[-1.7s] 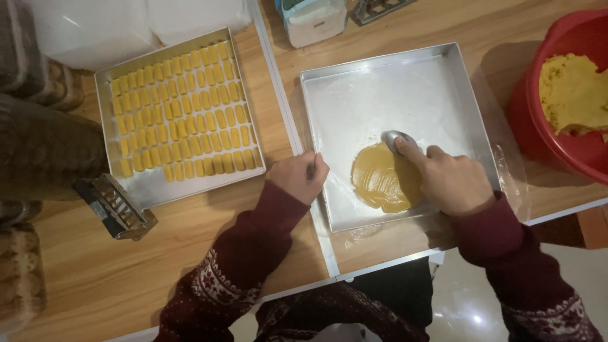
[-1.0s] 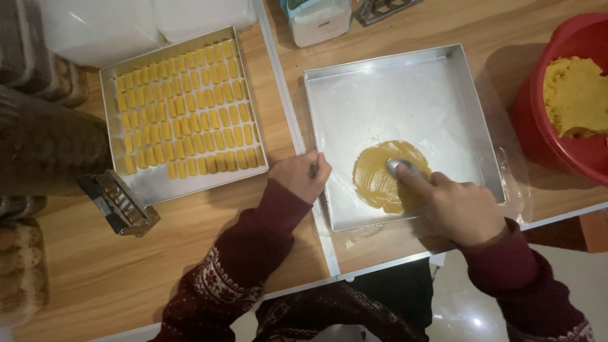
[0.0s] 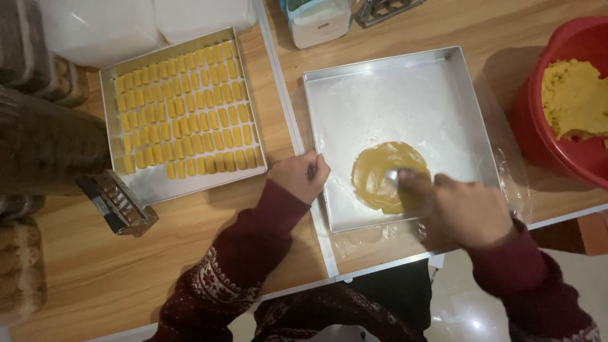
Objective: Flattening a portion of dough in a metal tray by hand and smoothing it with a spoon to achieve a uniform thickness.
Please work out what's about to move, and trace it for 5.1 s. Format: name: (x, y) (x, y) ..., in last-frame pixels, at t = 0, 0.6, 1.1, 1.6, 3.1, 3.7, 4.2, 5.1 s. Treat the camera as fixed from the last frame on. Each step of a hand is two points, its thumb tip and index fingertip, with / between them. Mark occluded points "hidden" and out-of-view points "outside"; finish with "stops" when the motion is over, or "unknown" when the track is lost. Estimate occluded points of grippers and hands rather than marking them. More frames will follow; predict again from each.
metal spoon: (396, 177) (383, 169) (368, 178) (369, 155) (417, 202) (402, 167) (400, 206) (395, 197)
right hand: (433, 215)/(410, 186) (418, 206)/(390, 173) (408, 206)/(377, 183) (402, 184)/(374, 157) (456, 212)/(420, 199) (431, 190)/(405, 169) (433, 219)/(402, 204) (427, 214)/(399, 196)

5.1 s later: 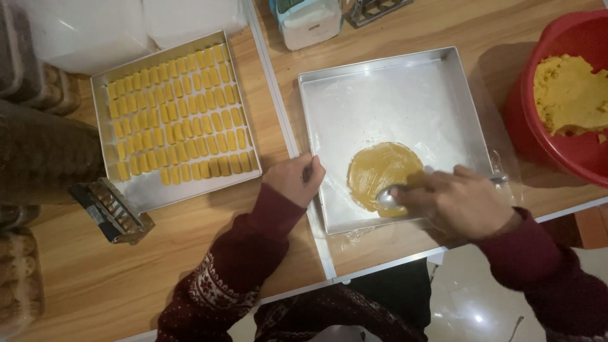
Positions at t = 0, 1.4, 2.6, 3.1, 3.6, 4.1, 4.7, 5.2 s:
metal spoon: (391, 197) (408, 172) (398, 192) (575, 107) (577, 104) (588, 119) stops
left hand: (316, 162)/(305, 186) (317, 162)/(307, 189) (319, 168)/(308, 190) (318, 166)/(306, 192) (318, 165)/(307, 191) (319, 168)/(308, 188) (320, 168)/(310, 187) (329, 165)/(308, 189)
right hand: (424, 213)/(395, 196) (434, 197)/(410, 170) (420, 233)/(401, 196) (594, 139)/(576, 100) (569, 132)/(582, 97) (410, 240)/(394, 192) (420, 229)/(424, 172) (412, 248)/(406, 211)

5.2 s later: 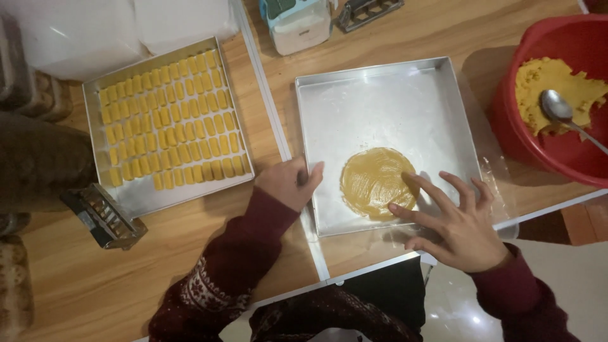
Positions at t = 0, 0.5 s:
left hand: (320, 167)/(300, 191) (394, 241)/(414, 213)
right hand: (402, 247)/(396, 210) (405, 228)/(406, 221)

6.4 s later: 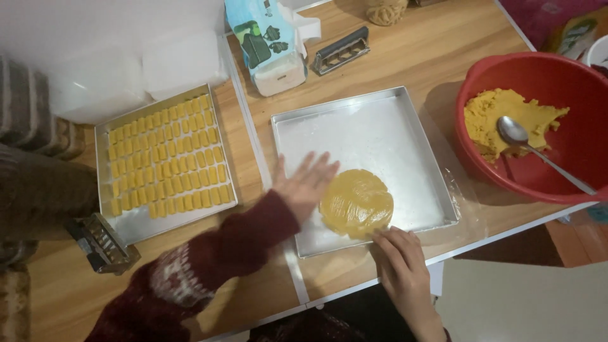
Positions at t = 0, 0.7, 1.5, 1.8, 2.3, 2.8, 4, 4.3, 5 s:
square metal tray with a dough disc: (362, 170) (363, 168) (347, 163) (349, 161) (350, 159) (351, 169) stops
flat disc of yellow dough: (356, 203) (356, 203) (350, 193) (350, 192) (351, 190) (352, 200) stops
left hand: (311, 194)/(335, 165) (360, 264)/(369, 217) (339, 202)/(337, 166) (352, 255)/(367, 214) (356, 216)/(359, 181) (363, 237)/(371, 199) (328, 224)/(312, 179) (371, 249)/(385, 215) (359, 207)/(360, 168)
right hand: (374, 251)/(376, 237) (318, 267)/(306, 265) (310, 263)/(306, 247) (370, 239)/(369, 224) (369, 236)/(367, 225) (367, 242)/(369, 234) (329, 273)/(330, 253) (317, 272)/(311, 260) (320, 271)/(311, 261)

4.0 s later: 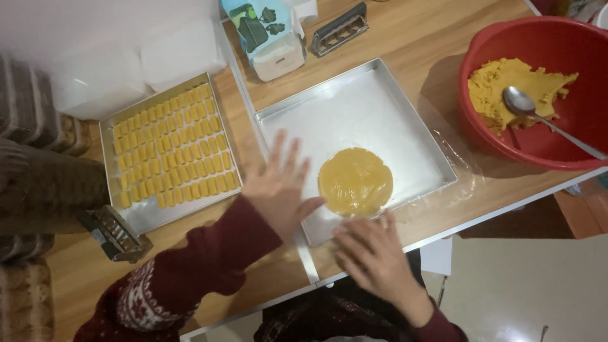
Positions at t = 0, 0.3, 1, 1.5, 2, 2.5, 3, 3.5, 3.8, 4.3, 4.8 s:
left hand: (330, 204)/(313, 162) (374, 228)/(387, 195) (361, 187)/(360, 149) (346, 201)/(356, 178) (355, 232)/(365, 204) (335, 201)/(327, 165) (363, 216)/(370, 178) (372, 237)/(386, 207) (372, 224)/(386, 213) (388, 225)/(400, 203) (391, 213)/(400, 192)
right hand: (334, 254)/(334, 234) (322, 254)/(316, 242) (325, 252)/(316, 243) (322, 251)/(316, 241) (325, 251)/(322, 247) (323, 249)/(316, 241) (335, 259)/(331, 244) (403, 217)/(395, 214) (403, 217)/(394, 216) (398, 216)/(393, 214) (389, 214)/(393, 214)

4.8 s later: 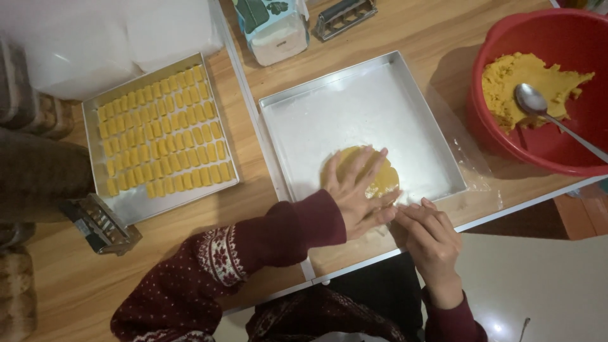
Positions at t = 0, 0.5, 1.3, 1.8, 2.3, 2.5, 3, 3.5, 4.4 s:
left hand: (395, 213)/(403, 190) (367, 215)/(369, 177) (348, 214)/(352, 187) (356, 197)/(354, 161) (361, 227)/(375, 199) (364, 183)/(361, 151) (378, 226)/(389, 193) (389, 202)/(390, 180) (385, 206)/(386, 192)

